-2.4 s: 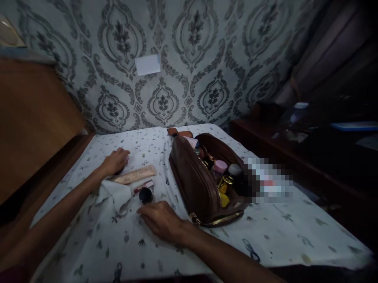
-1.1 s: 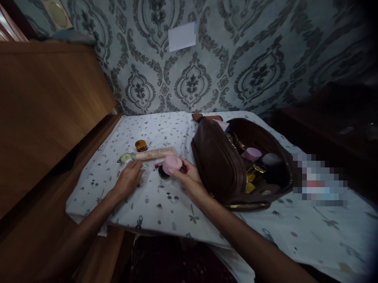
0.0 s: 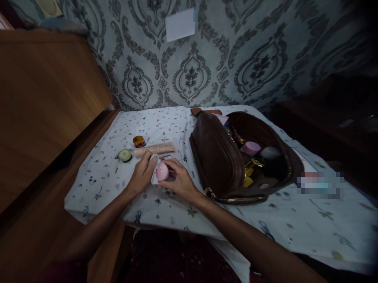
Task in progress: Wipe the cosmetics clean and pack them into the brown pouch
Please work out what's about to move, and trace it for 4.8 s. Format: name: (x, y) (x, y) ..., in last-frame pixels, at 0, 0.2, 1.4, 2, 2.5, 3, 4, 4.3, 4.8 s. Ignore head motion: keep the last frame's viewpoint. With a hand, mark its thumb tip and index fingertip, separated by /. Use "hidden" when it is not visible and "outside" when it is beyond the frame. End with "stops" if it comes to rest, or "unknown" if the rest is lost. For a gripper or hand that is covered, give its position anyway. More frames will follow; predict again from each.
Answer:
pink cosmetic jar: (162, 171) (164, 168) (166, 163) (163, 170) (165, 166) (163, 165) (159, 166) (158, 168) (160, 170)
white wipe cloth: (154, 168) (156, 169) (142, 160) (128, 161) stops
left hand: (156, 156)/(153, 165) (155, 158)/(157, 163) (146, 160)/(148, 154) (165, 182)/(170, 158) (162, 177)/(165, 155) (160, 180)/(159, 151) (150, 156)/(153, 177) (153, 161)/(153, 174) (158, 180)/(159, 160)
right hand: (155, 183)/(157, 164) (157, 178)/(160, 163) (170, 156)/(164, 163) (171, 162)/(159, 168) (170, 163)/(162, 164) (165, 168)/(163, 158) (164, 171)/(161, 155) (159, 178)/(158, 156) (162, 171)/(157, 161)

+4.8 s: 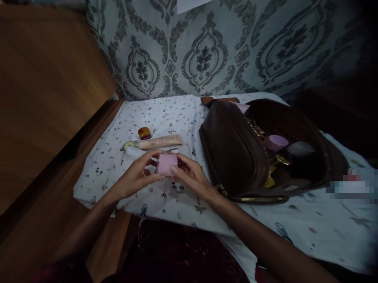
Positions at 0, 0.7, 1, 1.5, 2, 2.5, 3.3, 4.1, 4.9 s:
pink cosmetic jar: (167, 164) (167, 162) (168, 163) (169, 164) (169, 164) (169, 166) (168, 170) (179, 154) (164, 171)
white wipe cloth: (133, 156) (133, 156) (133, 156) (133, 156) (133, 156) (133, 156) (133, 156) (147, 162) (157, 157)
left hand: (165, 175)/(166, 154) (163, 165)/(164, 153) (164, 172)/(162, 143) (167, 171)/(168, 154) (170, 176)/(170, 149) (168, 173)/(170, 152) (154, 147)/(168, 144) (149, 165)/(149, 163) (159, 155)/(162, 153)
right hand: (170, 167)/(164, 155) (169, 168)/(167, 153) (170, 165)/(168, 159) (171, 163)/(168, 164) (175, 158)/(170, 168) (177, 158)/(170, 171) (177, 170)/(164, 161) (183, 152)/(179, 150) (164, 182)/(163, 158)

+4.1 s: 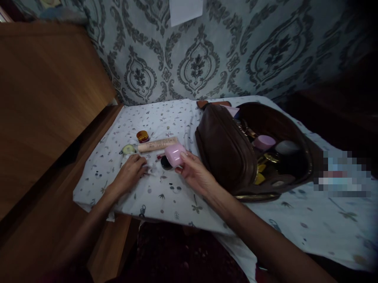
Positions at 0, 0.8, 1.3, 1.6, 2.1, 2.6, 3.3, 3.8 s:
pink cosmetic jar: (175, 155) (161, 172) (251, 129) (279, 110) (273, 110) (295, 93) (275, 109) hidden
white wipe cloth: (145, 164) (154, 159) (152, 160) (151, 161) (149, 164) stops
left hand: (148, 166)/(148, 165) (156, 157)/(159, 155) unknown
right hand: (178, 153)/(175, 151) (161, 182)/(160, 159) (241, 149)/(266, 102) (271, 121)/(282, 98) (270, 122)/(275, 101) (292, 101)/(287, 91) (270, 122)/(270, 102) unknown

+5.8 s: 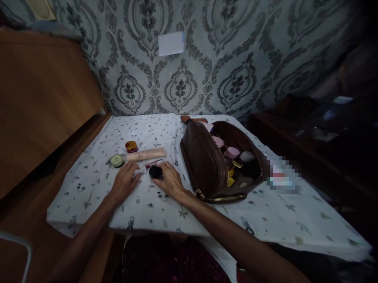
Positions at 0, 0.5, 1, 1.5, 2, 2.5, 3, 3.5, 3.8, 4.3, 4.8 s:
small jar with black lid: (155, 172) (159, 176) (155, 175) (158, 175) (157, 176) (156, 178) (154, 177) (154, 175) (156, 173) (151, 172) (150, 178)
white wipe cloth: (140, 169) (155, 175) (150, 173) (149, 175) (148, 176) (147, 176) (145, 175) (145, 175) (144, 174) (144, 174) (144, 177)
left hand: (140, 173)/(140, 171) (152, 178)/(159, 174) (148, 172)/(155, 167) (153, 180)/(157, 167) (152, 179)/(153, 171) (153, 179)/(152, 174) (152, 177)/(151, 175) (152, 178)/(149, 168) (149, 176)/(150, 166) (152, 179)/(152, 163) (149, 175)/(154, 171)
right hand: (154, 179)/(155, 170) (152, 181)/(150, 171) (149, 182)/(151, 171) (150, 182)/(153, 168) (150, 183)/(153, 175) (151, 184)/(153, 177) (149, 184)/(149, 174) (150, 182)/(149, 170) (149, 178)/(150, 168) (152, 170)/(147, 173) (151, 174)/(152, 174)

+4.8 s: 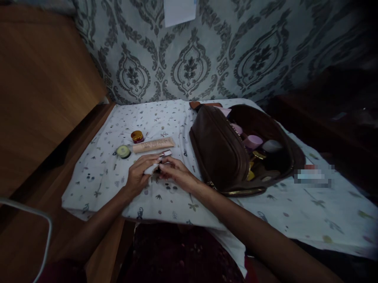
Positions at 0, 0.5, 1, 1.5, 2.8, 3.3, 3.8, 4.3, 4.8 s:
small jar with black lid: (158, 169) (155, 164) (160, 160) (164, 161) (377, 127) (346, 132) (296, 135) (277, 160) (268, 170)
left hand: (156, 167)/(162, 162) (149, 156)/(154, 167) (156, 163)/(154, 168) (155, 161)/(155, 162) (156, 163)/(153, 163) unknown
right hand: (159, 165)/(160, 165) (156, 173)/(159, 161) (158, 167)/(163, 157) (160, 167)/(164, 157) (318, 140)/(327, 117) (306, 143)/(317, 120) (277, 146)/(276, 125) (275, 171)/(263, 159) (276, 174)/(262, 170)

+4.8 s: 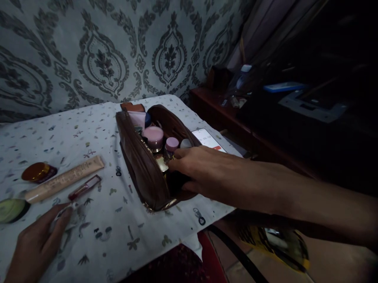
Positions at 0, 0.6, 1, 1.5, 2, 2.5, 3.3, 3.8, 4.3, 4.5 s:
small jar with green lid: (12, 211) (12, 211) (12, 211) (12, 211) (12, 211) (12, 211) (45, 210) (67, 211) (72, 203) (75, 204)
white wipe cloth: (70, 215) (70, 220) (73, 216) (71, 216) (54, 219) outside (9, 231) (56, 212) (52, 208) (60, 211)
left hand: (67, 214)/(69, 209) (69, 215)/(72, 208) (68, 215)/(71, 207) (69, 216)/(73, 208) (51, 214)/(64, 210) outside (26, 225)/(31, 202) (64, 212)/(66, 201) (55, 206)/(68, 198) (52, 203)/(71, 193)
right hand: (185, 180)/(174, 182) (187, 175)/(176, 185) (185, 152)/(164, 154) (194, 181)/(168, 178) (81, 271)/outside (48, 207)/(49, 222) (37, 216)/(43, 223) (52, 209)/(66, 208) (44, 221)/(70, 202) (45, 235)/(65, 198)

